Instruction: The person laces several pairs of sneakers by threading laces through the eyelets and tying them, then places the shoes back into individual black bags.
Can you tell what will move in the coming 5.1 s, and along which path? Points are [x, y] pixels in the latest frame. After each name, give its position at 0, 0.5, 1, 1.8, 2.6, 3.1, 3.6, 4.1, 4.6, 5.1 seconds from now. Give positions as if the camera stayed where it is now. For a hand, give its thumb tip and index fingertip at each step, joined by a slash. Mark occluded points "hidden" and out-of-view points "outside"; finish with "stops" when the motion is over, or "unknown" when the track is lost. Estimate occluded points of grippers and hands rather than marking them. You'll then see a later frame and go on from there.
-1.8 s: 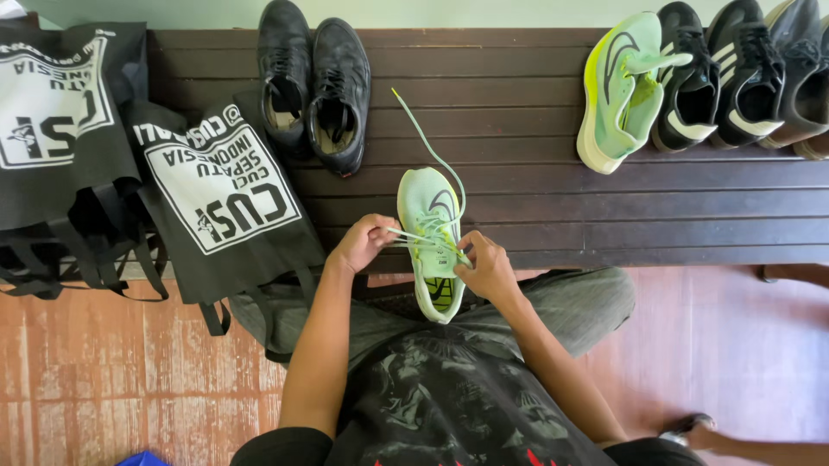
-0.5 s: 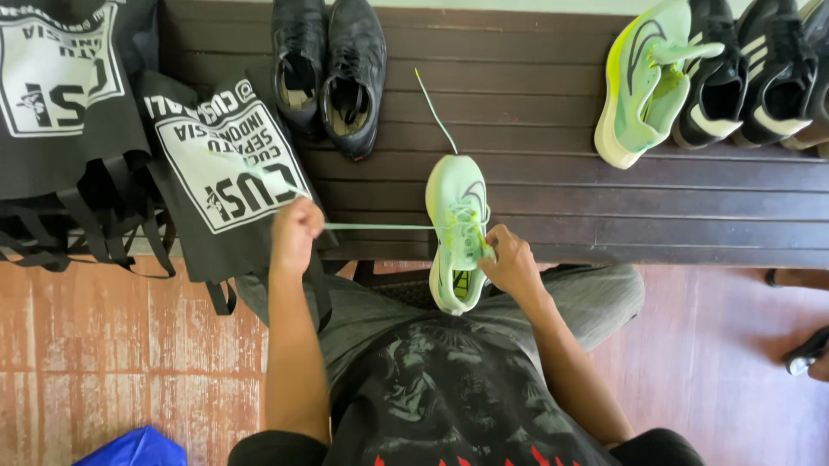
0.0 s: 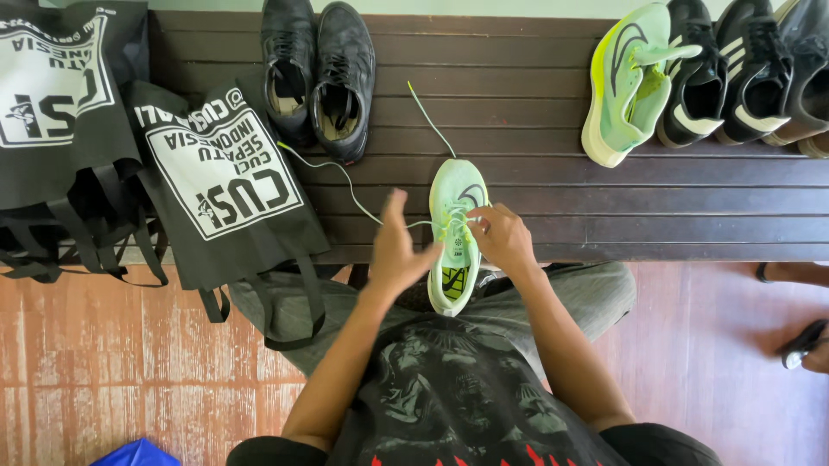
mint green shoelace: [452, 220] [450, 223] [451, 221] [454, 218] [485, 227] [452, 222] [449, 225] [490, 199] [498, 201] [475, 202]
left hand: [441, 244]/[403, 192] [435, 254]/[430, 224] [437, 255]/[433, 238] [448, 252]/[454, 241] [421, 255]/[421, 255] [443, 252]/[439, 251] [443, 254]/[438, 252] [441, 252]/[435, 254] [445, 252]/[438, 251] [453, 225]/[454, 224]
right hand: [471, 225]/[470, 219] [468, 226]/[461, 223] [465, 235]/[461, 231] [466, 248]/[467, 228] [649, 178]/[662, 185] [464, 227]/[457, 215] [458, 220]/[452, 216] [557, 153]/[557, 154] [617, 127]/[623, 129] [479, 230]/[473, 209]

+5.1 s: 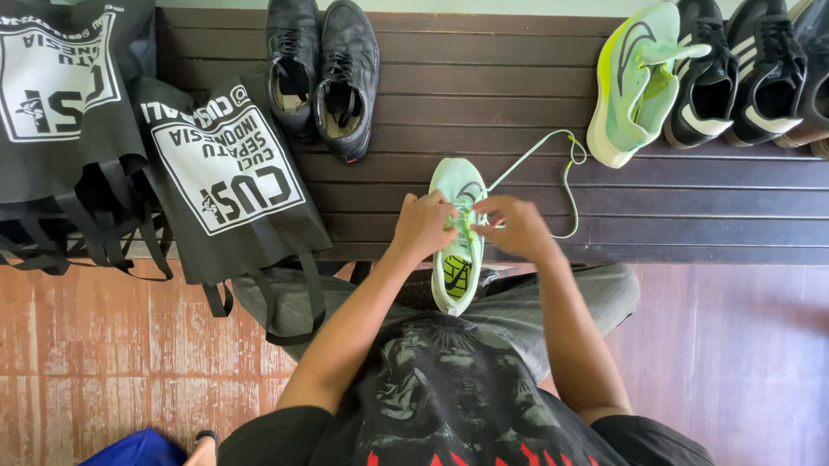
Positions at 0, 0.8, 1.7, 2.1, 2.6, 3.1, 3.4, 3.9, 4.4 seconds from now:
mint green running shoe: [457, 236] [460, 235] [458, 236] [454, 237] [447, 238] stops
mint green shoelace: [477, 201] [489, 192] [452, 212] [438, 214] [421, 216] [435, 208] [458, 205] [458, 206] [466, 193]
left hand: [453, 224]/[454, 223] [469, 224]/[464, 215] [404, 182]/[402, 202] [323, 168]/[320, 195] [295, 166]/[289, 195] [367, 189]/[351, 168] [444, 225]/[450, 218] [400, 188]/[384, 149] [443, 236]/[424, 211]
right hand: [478, 229]/[473, 208] [476, 237]/[470, 217] [483, 243]/[476, 217] [481, 243]/[473, 217] [471, 244]/[461, 220] [464, 239]/[471, 226] [465, 237]/[464, 234] [478, 240]/[472, 219] [442, 223]/[440, 213]

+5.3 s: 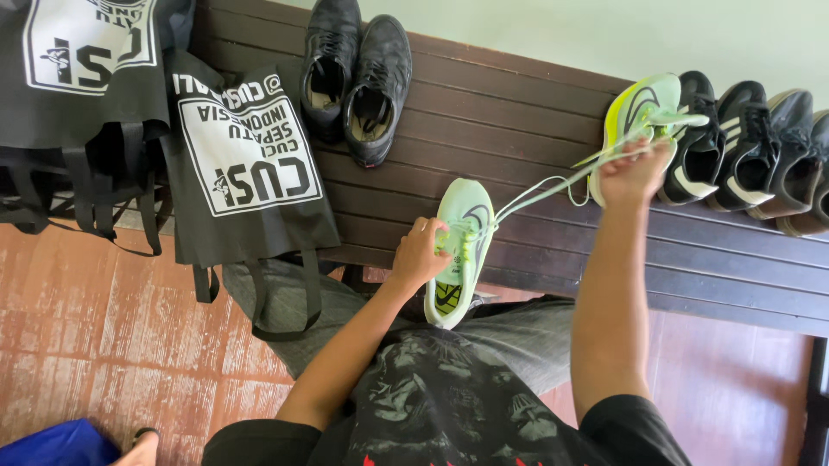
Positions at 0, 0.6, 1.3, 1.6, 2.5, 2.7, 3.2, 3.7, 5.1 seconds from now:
mint green shoelace: [531, 198] [511, 197] [512, 203] [515, 204] [514, 200] [518, 181] [475, 192] [456, 182] [436, 204]
left hand: [441, 254]/[443, 233] [457, 242]/[460, 233] [460, 228]/[449, 227] [452, 254]/[442, 228] [460, 244]/[442, 237] [459, 255]/[443, 225] [471, 219]/[456, 224] [466, 188]/[450, 162] [460, 251]/[445, 204]
right hand: [664, 137]/[643, 144] [512, 216]/[531, 190] [472, 255]/[471, 232] [471, 231]/[470, 226] [461, 237]/[465, 231] [467, 205]/[470, 206] [469, 195]/[474, 191] [470, 192]/[472, 193] [450, 223]/[451, 214]

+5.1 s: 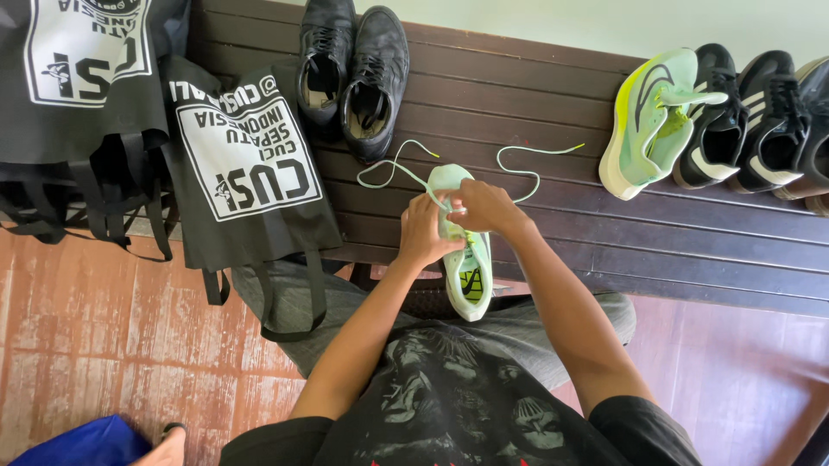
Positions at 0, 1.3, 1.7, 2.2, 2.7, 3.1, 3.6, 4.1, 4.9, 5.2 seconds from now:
mint green shoelace: [438, 199] [476, 124] [436, 148] [450, 149] [503, 146] [493, 149] stops
left hand: [463, 246]/[447, 198] [460, 215]/[453, 208] [452, 208]/[440, 210] [451, 212]/[438, 212] [449, 209]/[438, 211] [439, 207]/[435, 212] [441, 210]/[438, 217] [441, 209]/[435, 217] [452, 218]/[443, 210] [449, 219]/[441, 207]
right hand: [452, 218]/[454, 208] [576, 46]/outside [479, 200]/[481, 199] [519, 173]/[511, 179] [513, 178]/[527, 158] [443, 219]/[449, 221] [444, 215]/[451, 217] stops

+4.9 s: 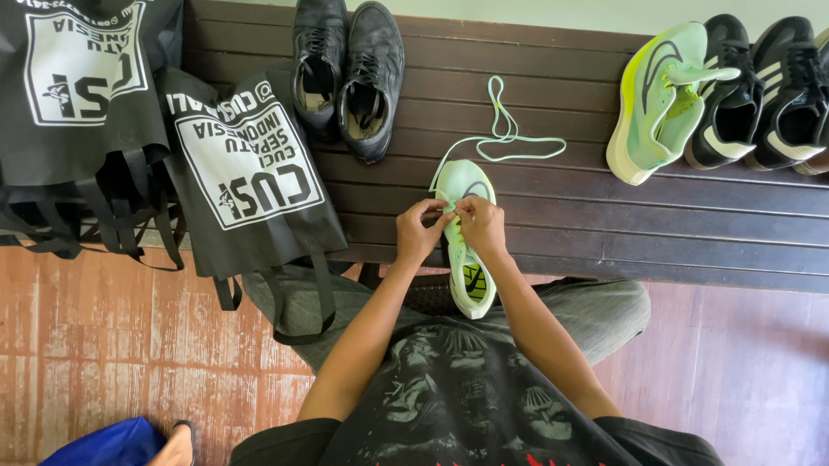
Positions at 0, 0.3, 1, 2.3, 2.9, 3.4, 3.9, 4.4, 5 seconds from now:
mint green shoelace: [496, 138] [494, 138] [504, 137] [496, 223] [553, 221] [438, 270] [523, 264] [476, 279] [514, 276]
left hand: [456, 213]/[446, 205] [453, 214]/[444, 203] [461, 208]/[459, 219] [450, 256]/[456, 166] [434, 279]/[424, 299] [384, 263]/[386, 284] [481, 262]/[498, 282] [509, 262]/[482, 299] [512, 311]/[500, 312]
right hand: [458, 213]/[458, 208] [454, 211]/[454, 206] [471, 195]/[454, 207] [476, 278]/[502, 285] [742, 196]/[740, 164] [504, 275]/[475, 299] [591, 224]/[566, 244] [507, 247]/[481, 257] [524, 272]/[510, 279]

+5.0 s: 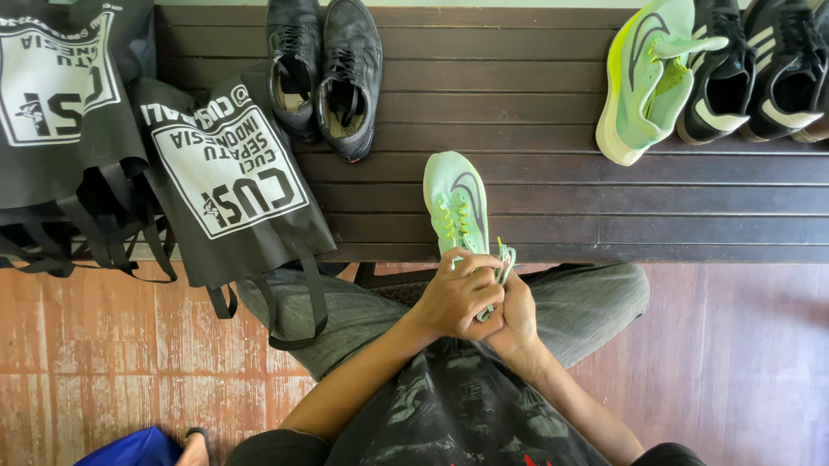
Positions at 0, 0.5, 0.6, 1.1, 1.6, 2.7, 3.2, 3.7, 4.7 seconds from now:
mint green running shoe: [457, 224] [457, 224] [461, 230] [462, 231] [458, 230] [454, 230] [458, 234] [454, 233] [469, 242]
mint green shoelace: [501, 268] [533, 269] [549, 262] [468, 278] hidden hidden hidden hidden hidden
left hand: [500, 303]/[488, 305] [476, 270]/[472, 269] [469, 258]/[461, 244] [464, 231]/[460, 237] [459, 210]/[452, 209] [460, 255]/[455, 254] [454, 256]/[461, 244] [451, 256]/[454, 235] [445, 253]/[458, 247]
right hand: [512, 262]/[498, 271] [533, 256]/[527, 260] [549, 246]/[542, 249] [473, 273]/[478, 275] [461, 250]/[463, 250] [437, 285]/[448, 260] [493, 245]/[493, 218] [470, 253]/[453, 219] [503, 249]/[487, 223]

